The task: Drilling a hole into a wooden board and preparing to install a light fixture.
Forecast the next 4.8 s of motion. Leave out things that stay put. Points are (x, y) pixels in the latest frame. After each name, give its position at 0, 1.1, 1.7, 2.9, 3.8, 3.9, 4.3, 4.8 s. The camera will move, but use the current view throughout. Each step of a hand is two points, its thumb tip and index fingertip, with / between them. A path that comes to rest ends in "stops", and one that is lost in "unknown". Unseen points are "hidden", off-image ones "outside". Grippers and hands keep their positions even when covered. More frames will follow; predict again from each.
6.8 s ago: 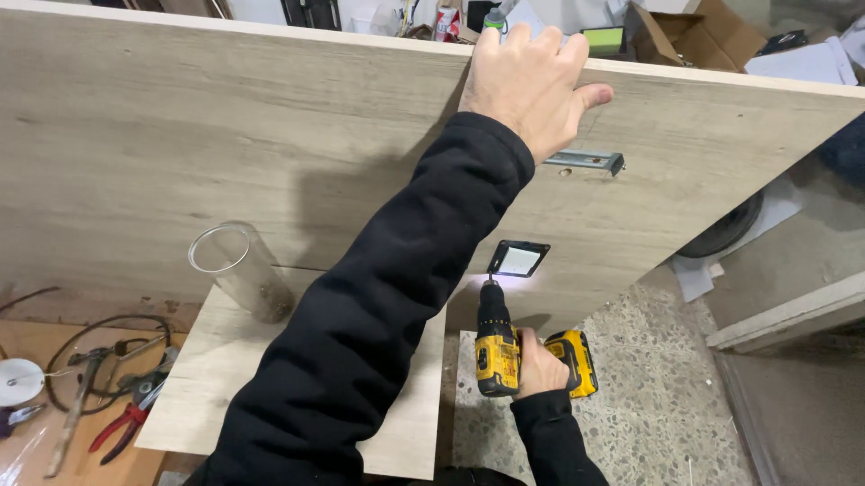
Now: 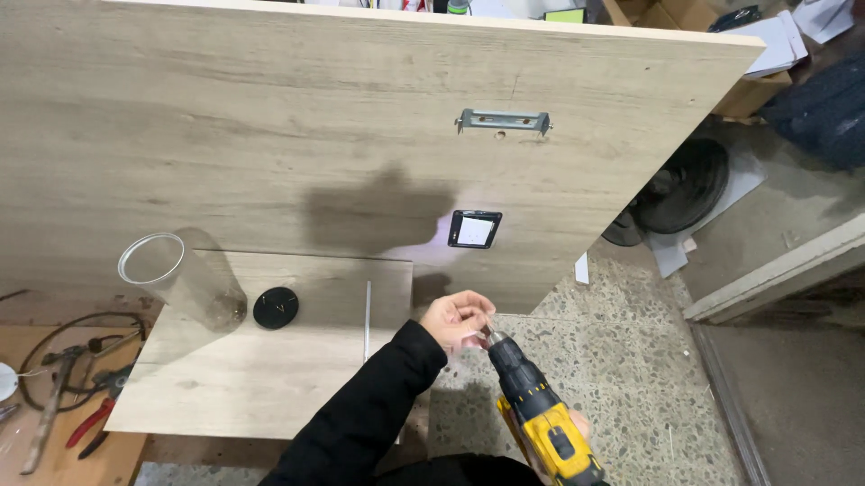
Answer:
yellow and black cordless drill: (545, 421) (493, 329) stops
left hand: (483, 317)/(490, 313) (480, 252)/(488, 254) (466, 178)/(458, 176) (549, 41)/(489, 27) (543, 42)/(490, 24) (543, 42)/(492, 23) (543, 42)/(495, 17) (539, 40)/(491, 15)
right hand: (511, 464)/(520, 440) (492, 328)/(501, 305) (493, 330)/(502, 312) (492, 330)/(507, 311) (494, 324)/(505, 306) stops

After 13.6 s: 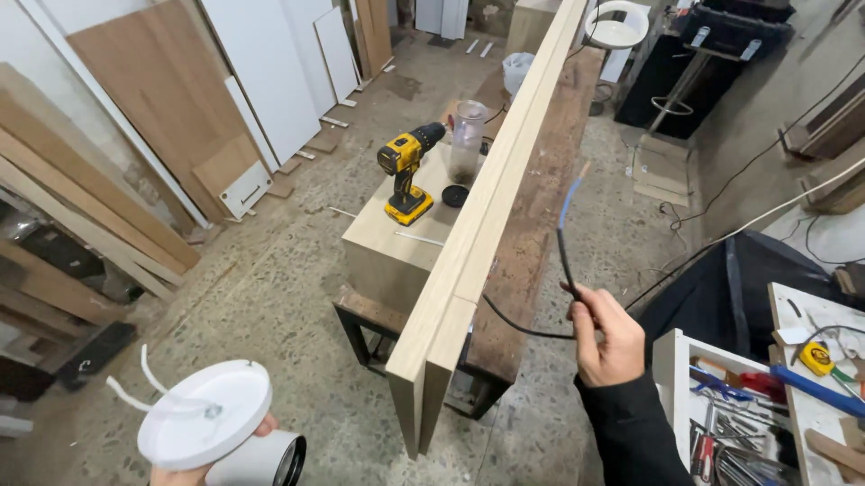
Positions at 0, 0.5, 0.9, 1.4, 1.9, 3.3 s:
white spotlight fixture: (223, 432) (235, 406) (263, 401) (276, 391) (280, 390) (256, 399)
black electrical cable with stripped ends: (570, 300) (564, 335) (528, 351) (515, 359) (515, 320) (498, 312)
left hand: (238, 427)/(245, 386) (247, 408)/(249, 364) (268, 407)/(274, 364) (276, 396)/(286, 359) (278, 396)/(290, 360) (255, 403)/(265, 368)
right hand: (585, 304)/(582, 283) (613, 251)/(604, 236) (586, 284)/(549, 298) (593, 274)/(559, 311) (517, 219)/(526, 244) (498, 218)/(511, 235)

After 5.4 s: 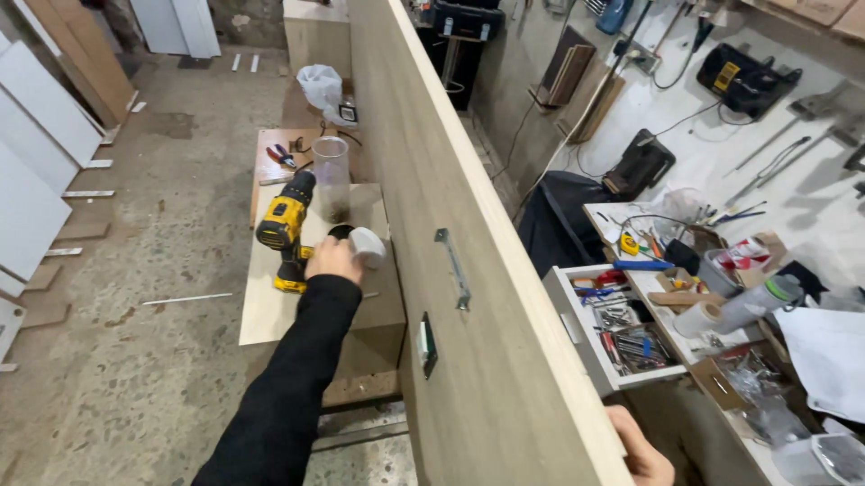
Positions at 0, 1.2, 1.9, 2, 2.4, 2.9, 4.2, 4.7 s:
black electrical cable with stripped ends: hidden outside outside outside (649, 481) outside outside outside
left hand: (359, 258)/(347, 252) (729, 476)/(724, 474) (711, 481)/outside outside outside outside outside outside

